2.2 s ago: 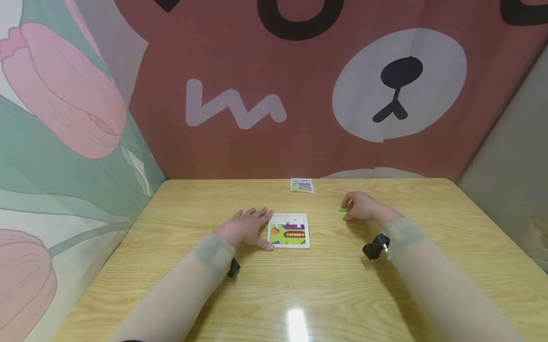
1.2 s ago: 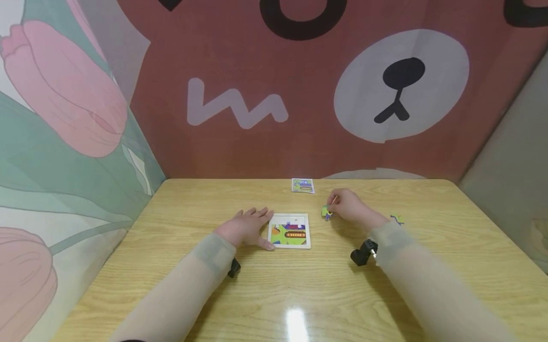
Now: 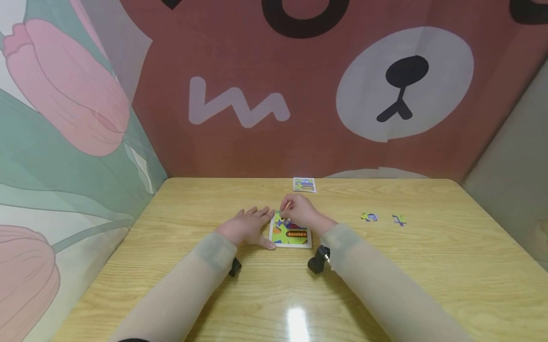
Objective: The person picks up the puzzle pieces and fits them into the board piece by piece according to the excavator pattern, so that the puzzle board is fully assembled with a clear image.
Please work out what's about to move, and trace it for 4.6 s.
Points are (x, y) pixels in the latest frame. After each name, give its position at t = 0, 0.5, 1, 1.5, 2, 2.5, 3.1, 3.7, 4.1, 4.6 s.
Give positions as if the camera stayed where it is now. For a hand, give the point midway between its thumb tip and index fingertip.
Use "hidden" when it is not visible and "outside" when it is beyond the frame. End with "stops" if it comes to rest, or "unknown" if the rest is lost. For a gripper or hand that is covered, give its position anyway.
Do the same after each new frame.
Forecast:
green puzzle piece with blue cab: (369, 218) (369, 218) (369, 218) (369, 218) (369, 218) (370, 217) (359, 203) (310, 206) (292, 216) (290, 219)
right hand: (283, 214) (281, 220) (281, 222) (328, 200) (372, 213) (374, 217) (362, 206) (315, 202) (296, 210) (293, 215)

